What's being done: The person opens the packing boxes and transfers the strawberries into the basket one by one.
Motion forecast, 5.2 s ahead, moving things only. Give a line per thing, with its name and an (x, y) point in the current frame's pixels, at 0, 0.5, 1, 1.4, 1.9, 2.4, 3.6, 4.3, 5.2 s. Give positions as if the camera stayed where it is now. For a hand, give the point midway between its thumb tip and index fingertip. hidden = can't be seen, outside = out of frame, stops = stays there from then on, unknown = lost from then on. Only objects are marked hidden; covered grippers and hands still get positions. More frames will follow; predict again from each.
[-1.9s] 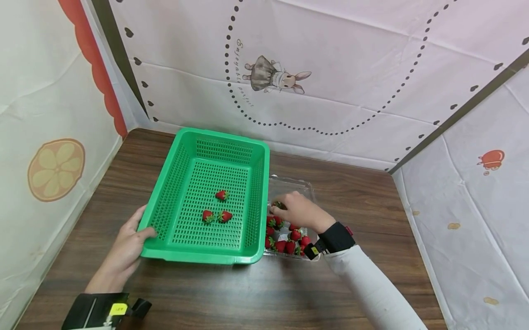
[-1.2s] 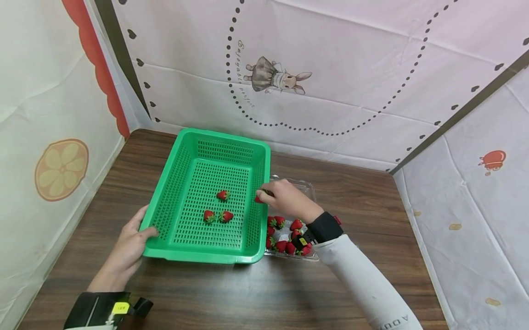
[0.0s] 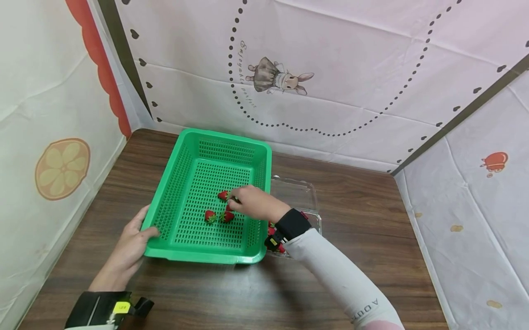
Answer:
red strawberry: (230, 206) (217, 206) stops
right hand: (221, 203) (207, 206) (209, 209) (207, 204) (211, 202) (242, 190) (260, 226) (262, 227) (262, 222)

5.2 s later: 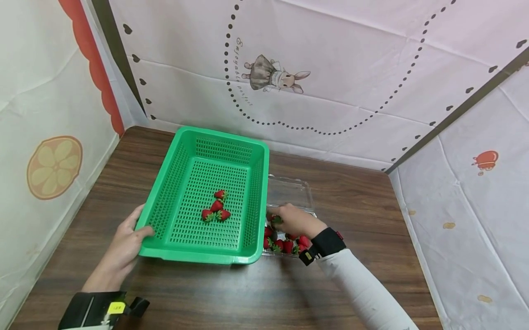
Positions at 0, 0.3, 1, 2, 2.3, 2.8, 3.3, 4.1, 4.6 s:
red strawberry: (274, 218) (275, 216) (274, 203) (226, 214) (218, 223) (212, 228) stops
right hand: (259, 221) (261, 223) (259, 206) (216, 219) (208, 229) (202, 234) (214, 209) (263, 216) (257, 231)

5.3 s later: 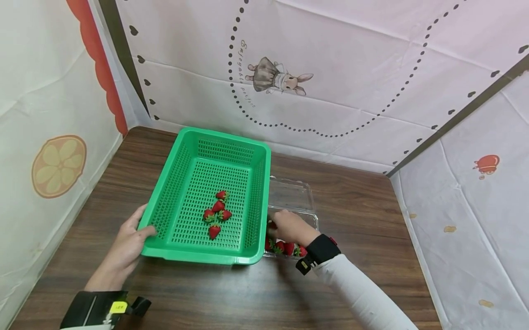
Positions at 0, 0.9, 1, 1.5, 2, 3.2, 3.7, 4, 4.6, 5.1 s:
red strawberry: (271, 225) (286, 193) (283, 191) (252, 188) (227, 204) (216, 216) stops
right hand: (258, 229) (270, 199) (267, 197) (241, 192) (222, 208) (214, 207) (247, 201) (259, 210) (259, 241) (259, 244)

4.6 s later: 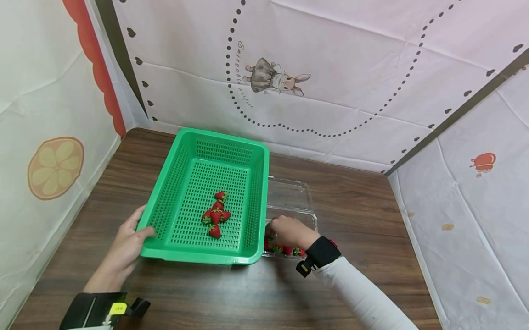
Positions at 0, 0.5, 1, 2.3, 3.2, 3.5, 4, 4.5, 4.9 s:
red strawberry: (268, 245) (268, 241) (269, 231) (255, 196) (225, 212) (220, 211) (227, 229) stops
right hand: (258, 241) (258, 244) (261, 234) (249, 200) (220, 216) (208, 208) (211, 212) (226, 203) (254, 205)

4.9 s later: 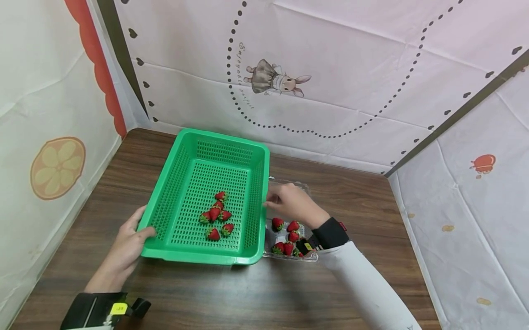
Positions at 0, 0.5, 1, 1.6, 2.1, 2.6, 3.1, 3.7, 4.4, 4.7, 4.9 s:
red strawberry: (277, 225) (277, 225) (277, 227) (274, 233) (275, 221) (275, 202) (247, 209) (223, 212) (218, 222) stops
right hand: (255, 206) (265, 224) (264, 231) (264, 238) (260, 225) (263, 206) (235, 208) (208, 215) (212, 225) (209, 220) (213, 214)

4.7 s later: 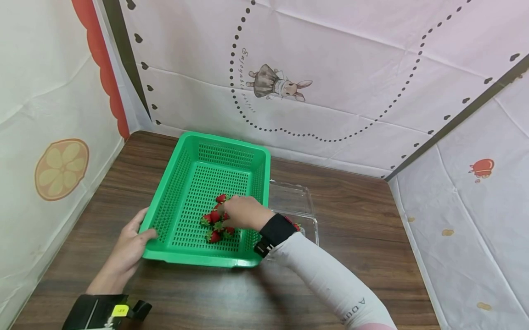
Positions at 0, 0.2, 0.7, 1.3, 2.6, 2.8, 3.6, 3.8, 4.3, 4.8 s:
red strawberry: (279, 251) (279, 251) (279, 251) (279, 251) (276, 235) (279, 224) (264, 206) (254, 204) (221, 201) (205, 211)
right hand: (211, 222) (214, 216) (258, 214) (267, 247) (263, 240) (268, 233) (248, 206) (239, 205) (208, 206) (195, 215)

